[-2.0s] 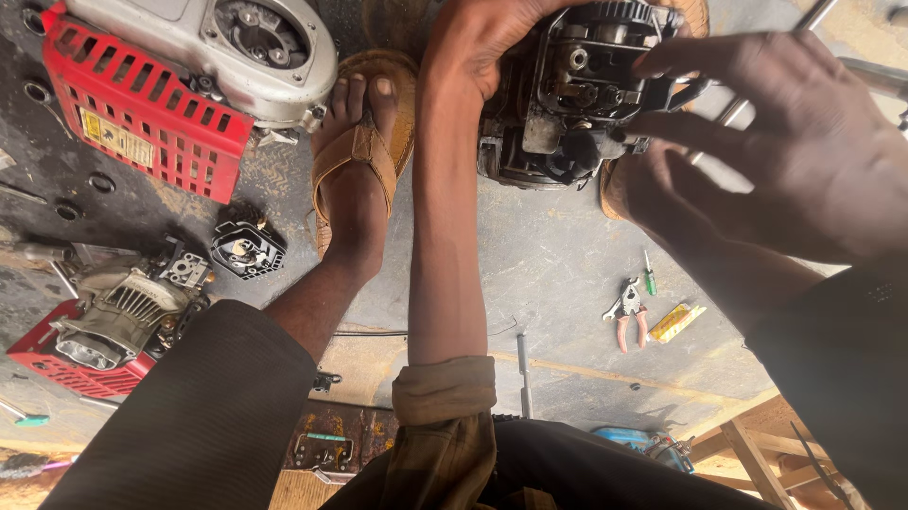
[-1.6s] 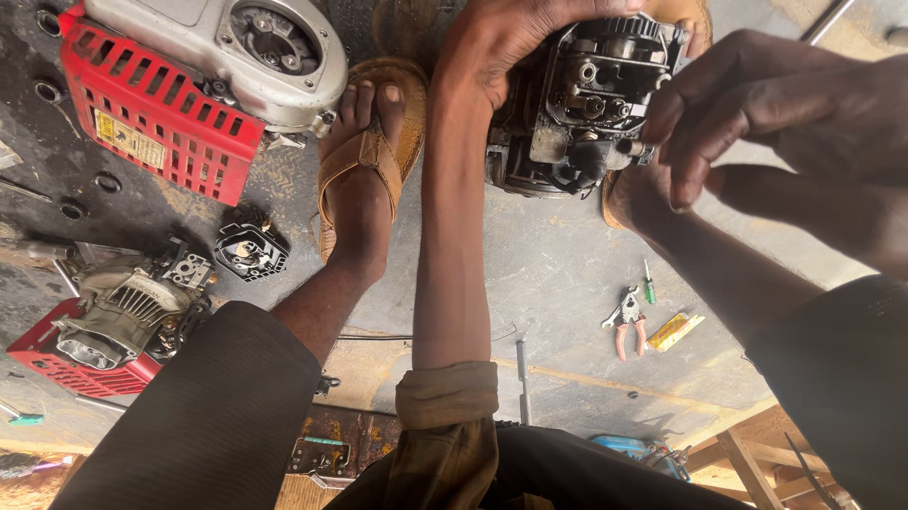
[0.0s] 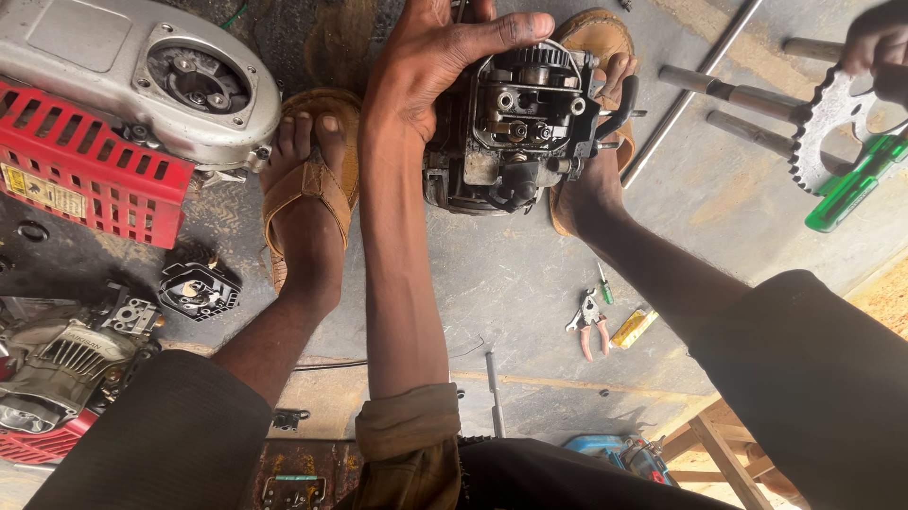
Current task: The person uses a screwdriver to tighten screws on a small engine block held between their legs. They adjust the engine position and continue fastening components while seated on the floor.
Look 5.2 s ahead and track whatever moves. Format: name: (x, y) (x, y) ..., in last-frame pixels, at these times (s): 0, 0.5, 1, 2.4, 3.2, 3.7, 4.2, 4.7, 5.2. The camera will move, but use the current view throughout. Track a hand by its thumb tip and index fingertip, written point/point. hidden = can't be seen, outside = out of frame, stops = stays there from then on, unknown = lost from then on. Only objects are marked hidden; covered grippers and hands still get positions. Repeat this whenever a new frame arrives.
small engine block: (518, 130) (510, 127) (513, 127) (462, 103) (462, 103) (462, 103) (462, 103) (480, 116) (480, 118)
silver valve cover: hidden hidden hidden hidden outside outside (471, 41) (523, 61) (527, 72)
left hand: (532, 49)/(487, 26) (530, 39)/(485, 28) (513, 27)/(477, 34) outside outside (314, 13)/(363, 2) (441, 127)/(420, 32) (507, 136)/(474, 26) (512, 134)/(489, 37)
right hand: (585, 114)/(560, 109) (549, 141)/(554, 109) (567, 136)/(566, 123) (529, 120)/(520, 100) outside outside (532, 87)/outside (549, 136)/outside (548, 121)/(502, 12)

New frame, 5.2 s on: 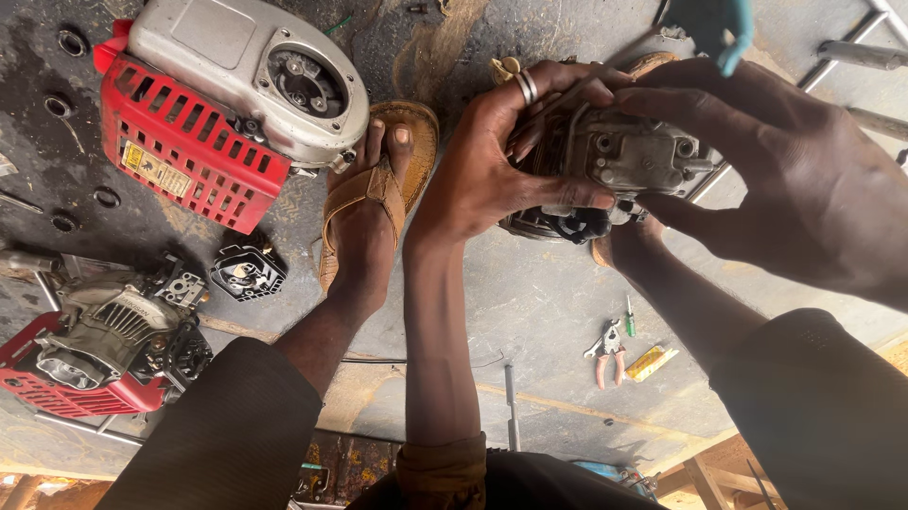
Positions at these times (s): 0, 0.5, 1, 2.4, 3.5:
small engine block: (582, 191) (571, 178) (578, 176) (659, 162) (745, 148)
silver valve cover: (631, 153) (622, 146) (622, 145) (760, 124) (790, 113)
teal T-handle screwdriver: (695, 23) (546, 56) (543, 59) (748, 122) (702, 107)
left hand: (602, 204)/(598, 112) (579, 117)/(562, 101) (582, 107)/(571, 89) (661, 204)/(708, 89) (676, 189)/(674, 47)
right hand: (641, 200)/(625, 101) (644, 199)/(625, 104) (684, 136)/(663, 70) (650, 195)/(677, 130) (724, 152)/(764, 81)

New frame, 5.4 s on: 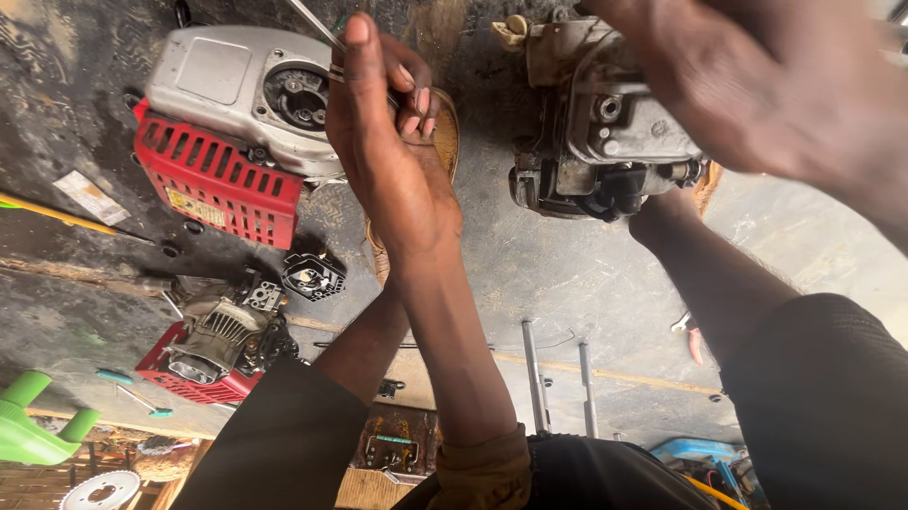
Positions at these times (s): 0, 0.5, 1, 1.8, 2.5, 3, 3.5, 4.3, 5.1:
teal T-handle screwdriver: (315, 21) (349, 14) outside outside (801, 167) (781, 151) outside (832, 179) (845, 278)
small metal screw: hidden hidden hidden (452, 78) (575, 159) (592, 151) hidden hidden hidden
left hand: (357, 55)/(399, 99) (373, 58)/(432, 74) (644, 155)/(628, 131) (460, 81)/(471, 31) (567, 173)/(546, 144) (571, 164)/(556, 140) (596, 173)/(612, 150) (604, 160)/(621, 134) (714, 209)/(702, 167)
right hand: (555, 34)/(510, 7) (513, 52)/(501, 2) (620, 25)/outside (873, 34)/outside outside/(896, 142) outside/(862, 134) (781, 228)/(869, 60) (665, 170)/(721, 18) (604, 151)/(636, 14)

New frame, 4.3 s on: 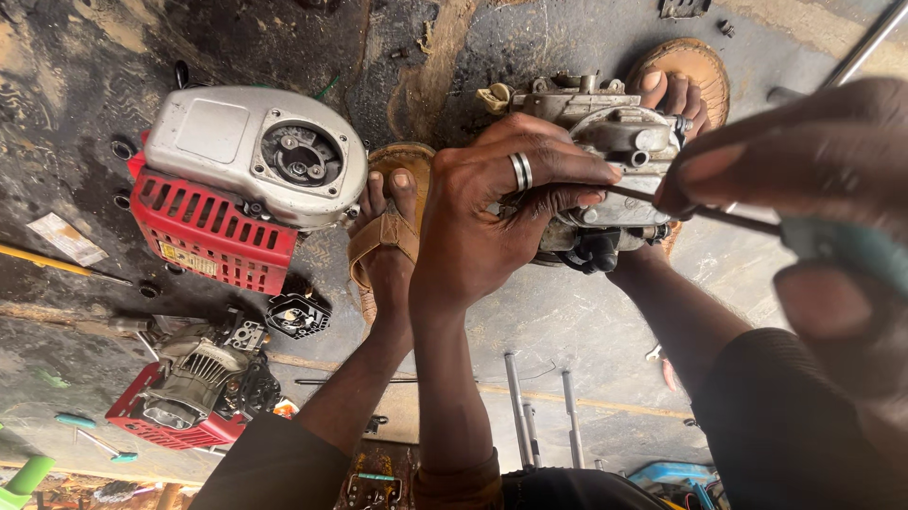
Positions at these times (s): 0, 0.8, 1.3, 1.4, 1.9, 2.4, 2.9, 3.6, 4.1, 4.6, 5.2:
teal T-handle screwdriver: (794, 234) (804, 326) (673, 302) (691, 316) (714, 317) (689, 313) (698, 270) (687, 311) (676, 286) (713, 284) (681, 271)
left hand: (592, 199)/(608, 177) (690, 256)/(678, 220) (630, 230)/(663, 218) (625, 227)/(670, 217) (669, 279)/(696, 243) (619, 234)/(649, 237) (659, 273)/(656, 217) (634, 240)/(660, 214) (641, 220)/(644, 205) (626, 241)/(641, 210) (628, 297)/(616, 109)
right hand: (643, 225)/(695, 88) (591, 198)/(621, 75) (660, 303)/(680, 187) (662, 329)/(687, 207) (630, 263)/(650, 143) (626, 251)/(647, 132) (625, 271)/(639, 151) (647, 314)/(662, 189) (614, 272)/(630, 149) (620, 304)/(631, 183) (619, 289)/(613, 173)

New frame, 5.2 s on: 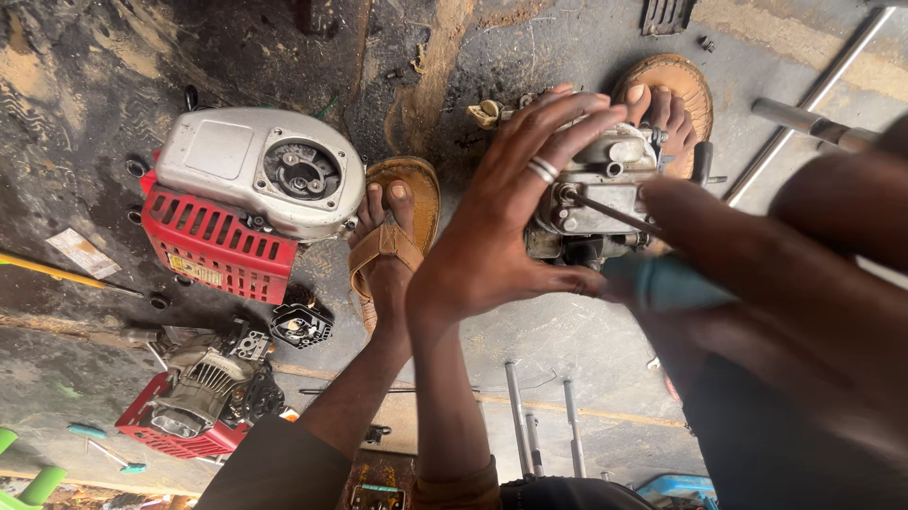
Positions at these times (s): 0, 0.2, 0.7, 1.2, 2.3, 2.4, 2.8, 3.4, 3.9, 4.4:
small engine block: (589, 177) (590, 173) (589, 178) (591, 181) (590, 180) (586, 185) (586, 185) (601, 185) (597, 231) (591, 204)
silver valve cover: (607, 177) (607, 168) (608, 172) (610, 176) (610, 174) (603, 176) (603, 176) (622, 170) (621, 186) (610, 150)
teal T-handle screwdriver: (667, 276) (632, 228) (712, 264) (772, 243) (606, 205) (740, 274) (700, 319) (694, 285) (685, 240) (627, 261)
left hand: (621, 304)/(605, 127) (627, 300)/(600, 98) (618, 302)/(608, 118) (620, 302)/(611, 126) (616, 303)/(601, 119) (588, 318)/(563, 97) (518, 312)/(541, 81) (654, 234)/(629, 105) (651, 245)/(633, 134) (648, 206)/(625, 80)
right hand: (609, 294)/(602, 185) (613, 336)/(593, 232) (633, 309)/(603, 236) (587, 312)/(576, 230) (621, 277)/(627, 206) (621, 260)/(631, 268) (675, 317)/(627, 276) (642, 252)/(615, 154) (734, 269)/(637, 193) (591, 295)/(526, 194)

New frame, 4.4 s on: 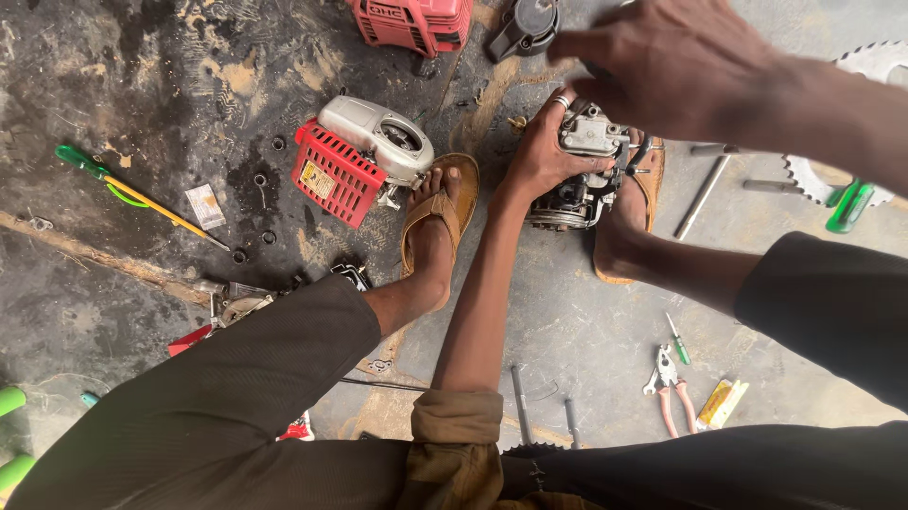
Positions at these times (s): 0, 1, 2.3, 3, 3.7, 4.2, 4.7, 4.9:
silver valve cover: (589, 133) (591, 123) hidden (609, 114) (604, 112) (609, 130) stops
teal T-handle screwdriver: (593, 74) (591, 59) (592, 22) (625, 63) (618, 43) (633, 40) (706, 49) (776, 75)
left hand: (612, 168)/(594, 92) (607, 163)/(591, 92) (615, 132)/(597, 59) (624, 158)/(618, 84) (624, 152)/(615, 75) (475, 98)/(470, 75) (477, 68)/(474, 64) (523, 29)/(529, 34)
right hand: (580, 90)/(555, 47) (576, 70)/(615, 56) (585, 17)/(612, 33) (585, 31)/(574, 34) (590, 7)/outside (607, 81)/(618, 47) (607, 113)/(594, 118) (630, 140)/(612, 143)

